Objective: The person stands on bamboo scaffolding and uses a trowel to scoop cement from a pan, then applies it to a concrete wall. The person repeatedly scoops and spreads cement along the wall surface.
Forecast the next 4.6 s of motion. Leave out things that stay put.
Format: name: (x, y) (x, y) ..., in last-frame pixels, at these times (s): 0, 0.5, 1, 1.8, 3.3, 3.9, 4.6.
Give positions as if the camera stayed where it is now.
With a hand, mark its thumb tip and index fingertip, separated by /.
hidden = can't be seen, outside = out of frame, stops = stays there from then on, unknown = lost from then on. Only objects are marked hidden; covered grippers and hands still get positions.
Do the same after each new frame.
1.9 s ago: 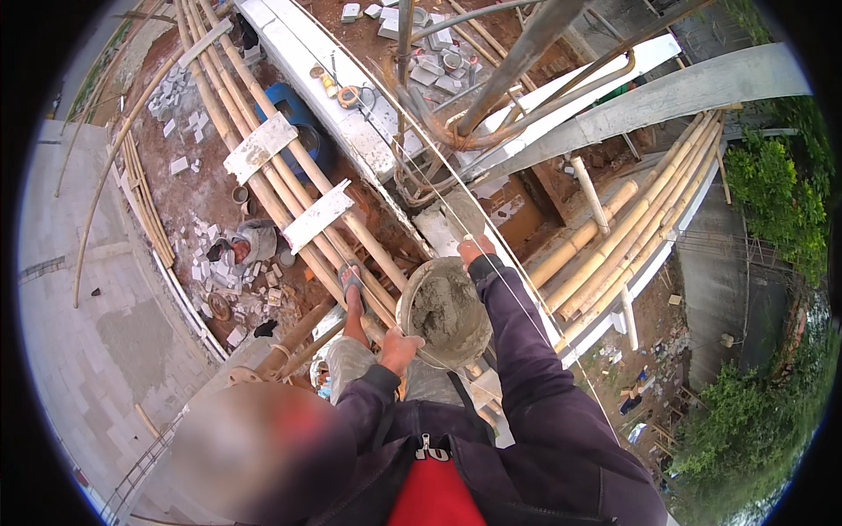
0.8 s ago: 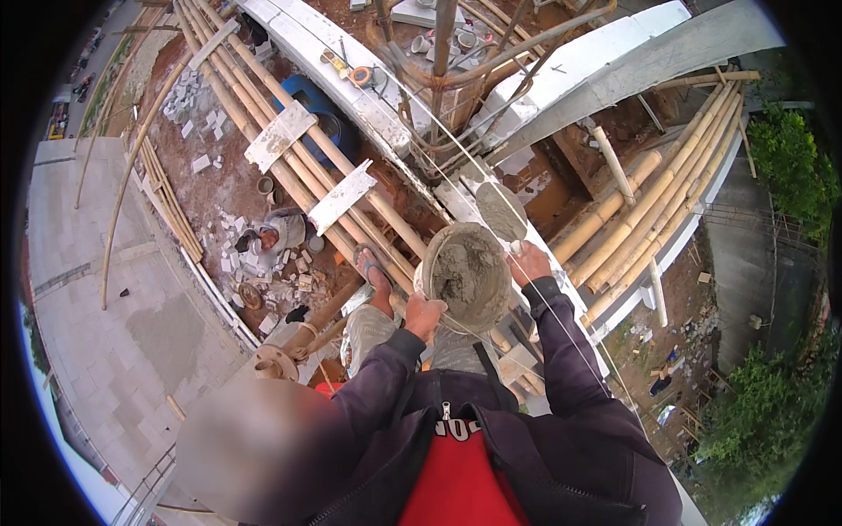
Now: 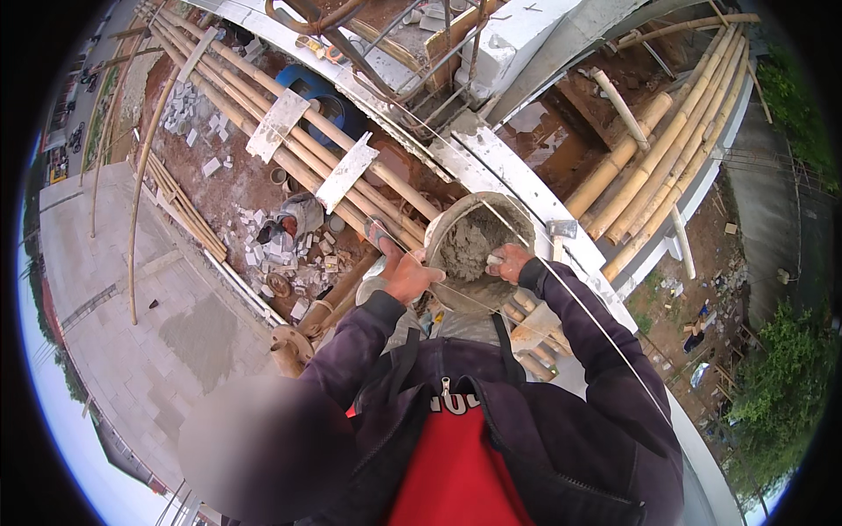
round-bladed cement trowel: (476, 256) (502, 244) (475, 139) (495, 234) (512, 216) (504, 183) (530, 213)
cement-smeared mortar bucket: (479, 251) (484, 229) (475, 229) (499, 230) (482, 232) (485, 223) (524, 224)
left hand: (443, 276)/(441, 259) (456, 261)/(454, 245) (461, 260)/(459, 251) (463, 253)/(462, 229) (453, 261)/(452, 244) (461, 251)/(460, 235) (475, 241)/(478, 216)
right hand: (491, 270)/(498, 267) (532, 269)/(543, 272) (488, 161)/(491, 170) (507, 251)/(510, 247) (534, 258)/(534, 260) (511, 221)/(513, 229) (541, 246)/(543, 242)

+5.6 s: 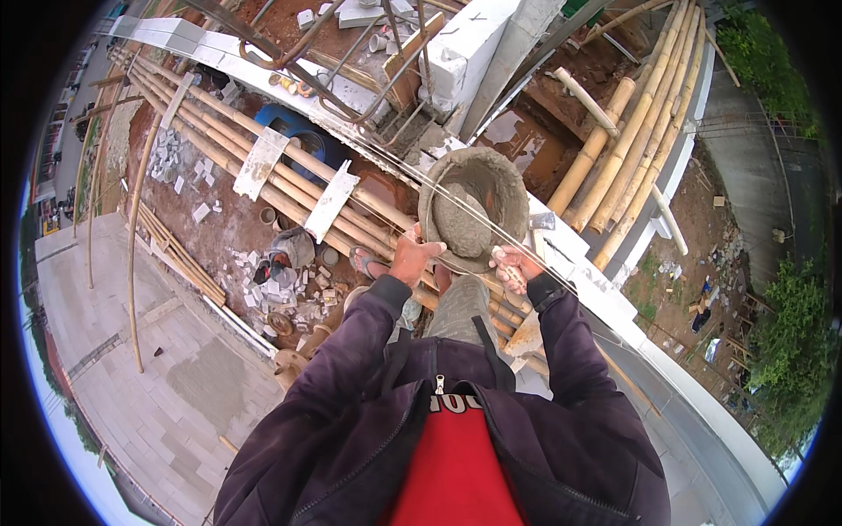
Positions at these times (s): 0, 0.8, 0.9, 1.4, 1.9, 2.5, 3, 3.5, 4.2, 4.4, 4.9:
round-bladed cement trowel: (470, 229) (471, 139) (482, 136) (436, 154) (493, 126) (435, 156) (535, 217) (475, 199) (531, 214) (514, 193) (513, 214)
cement-smeared mortar bucket: (474, 208) (452, 235) (455, 236) (453, 238) (444, 243) (449, 240) (468, 205) (483, 197) (495, 197) (496, 195) (497, 211)
left hand: (442, 247)/(436, 228) (441, 260)/(438, 259) (441, 264)/(436, 263) (439, 264)/(436, 260) (431, 268)/(427, 262) (431, 264)/(427, 258) (444, 244)/(435, 215) (454, 231)/(455, 210) (454, 224)/(457, 201) stops
right hand: (501, 252)/(496, 262) (463, 166)/(470, 170) (474, 161)/(479, 167) (448, 174)/(450, 174) (467, 158)/(477, 160) (454, 186)/(459, 178) (548, 236)/(555, 240) (495, 221)/(506, 221) (535, 234)/(545, 233) (513, 213)/(515, 212) (538, 228)/(539, 225)

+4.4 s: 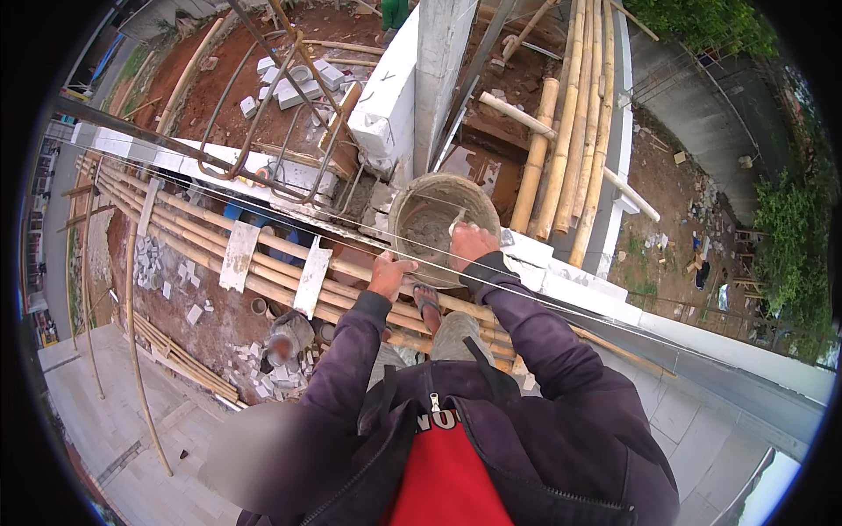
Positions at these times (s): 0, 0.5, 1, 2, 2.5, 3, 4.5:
round-bladed cement trowel: (455, 224) (462, 242) (467, 248) (452, 254) (452, 228) (464, 266) (446, 196)
cement-smeared mortar bucket: (443, 230) (450, 244) (446, 228) (448, 231) (443, 229) (450, 255) (420, 275)
left hand: (413, 265)/(412, 249) (413, 267)/(415, 251) (414, 260)/(401, 245) (416, 267)/(405, 247) (417, 257)/(402, 236) (413, 275)/(410, 250) (400, 310)/(396, 297)
right hand: (459, 241)/(462, 240) (488, 247)/(489, 244) (486, 260)/(495, 256) (472, 250)/(475, 242) (457, 214)/(464, 213) (472, 266)/(477, 269) (458, 243)/(462, 245)

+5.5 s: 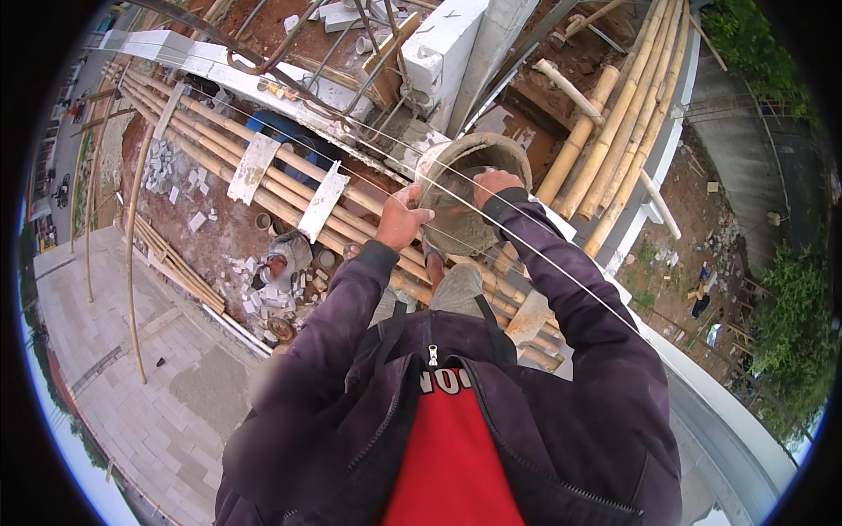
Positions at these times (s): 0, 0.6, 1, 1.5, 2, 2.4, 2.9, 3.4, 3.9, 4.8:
round-bladed cement trowel: (463, 195) (469, 214) (495, 193) (460, 230) (576, 142) (466, 131) (443, 138) (437, 133) (427, 138) (434, 115)
cement-smeared mortar bucket: (474, 192) (459, 184) (453, 185) (456, 192) (437, 223) (418, 251) (325, 270) (295, 285) (278, 298) (286, 305)
left hand: (434, 215)/(436, 190) (423, 223)/(415, 188) (420, 225)/(413, 186) (423, 227)/(420, 208) (418, 241)/(403, 225) (399, 258)/(369, 232) (298, 288)/(296, 293) (267, 312)/(269, 313) (254, 326)/(256, 326) (262, 335)/(263, 335)
right hand: (479, 192)/(482, 191) (513, 228)/(503, 238) (504, 209)/(518, 208) (482, 228)/(479, 250) (559, 188)/(555, 192) (449, 148)/(450, 154) (429, 155)/(441, 163) (434, 159)/(439, 165) (439, 145)/(445, 150) (440, 129)/(447, 127)

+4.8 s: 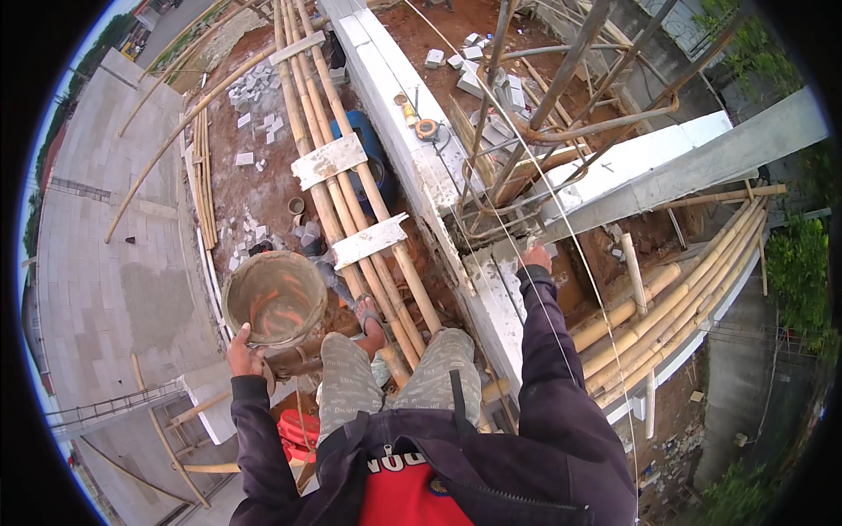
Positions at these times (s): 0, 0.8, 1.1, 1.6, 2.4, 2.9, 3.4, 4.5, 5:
round-bladed cement trowel: (526, 234) (558, 350) (498, 301) (401, 218) (399, 205) (403, 171) stops
cement-smeared mortar bucket: (275, 301) (314, 295) (343, 286) hidden hidden (304, 186) stops
left hand: (244, 325)/(244, 324) (276, 299)/(275, 302) (293, 286)/(294, 290) (129, 164)/(135, 161) (328, 294)/(328, 296) (344, 285)/(343, 289) (353, 274)/(353, 278) (356, 291)/(353, 290) (357, 295)/(356, 293)
right hand: (523, 251)/(529, 252) (544, 358)/(556, 350) (483, 353)/(494, 343) (395, 273)/(403, 270) (394, 233)/(399, 235) (396, 186)/(402, 189) (395, 182)/(402, 186) stops

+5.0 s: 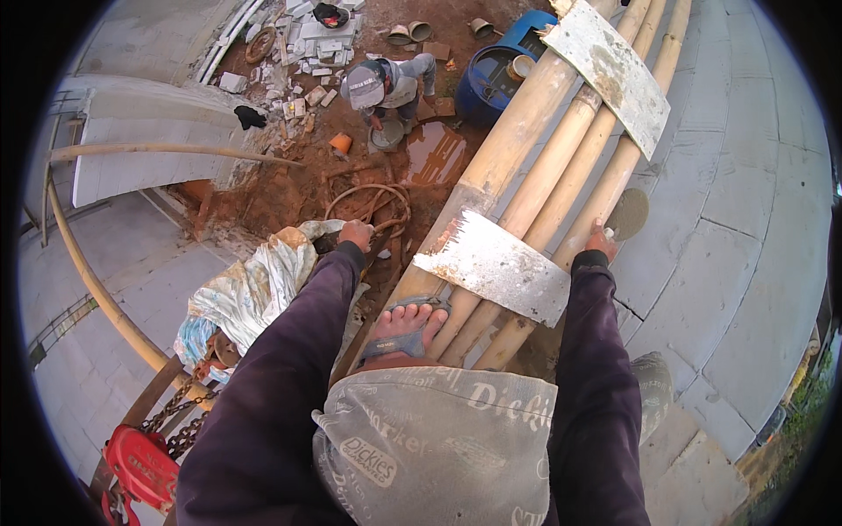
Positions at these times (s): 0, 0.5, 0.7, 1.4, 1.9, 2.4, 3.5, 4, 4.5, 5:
round-bladed cement trowel: (626, 217) (628, 218) (625, 212) (626, 214) (626, 215) (626, 212) (621, 216) (610, 239) (612, 476) outside
bucket brim-full of cement: (385, 133) (385, 133) (385, 133) (385, 133) (385, 133) (359, 184) (335, 193) (310, 180) hidden hidden
left hand: (362, 242)/(363, 235) (372, 226)/(367, 229) (374, 228)/(367, 231) (372, 236)/(366, 233) (368, 221)/(359, 220) (361, 206)/(342, 189) (340, 181)/(331, 174) (315, 191)/(296, 197) (367, 524)/(260, 493) outside
right hand: (596, 216)/(598, 235) (601, 218)/(600, 232) (600, 216)/(595, 228) (599, 219)/(599, 228) (602, 217)/(596, 227) (602, 219)/(600, 232) (590, 222)/(592, 235) (555, 278)/(559, 278) outside outside

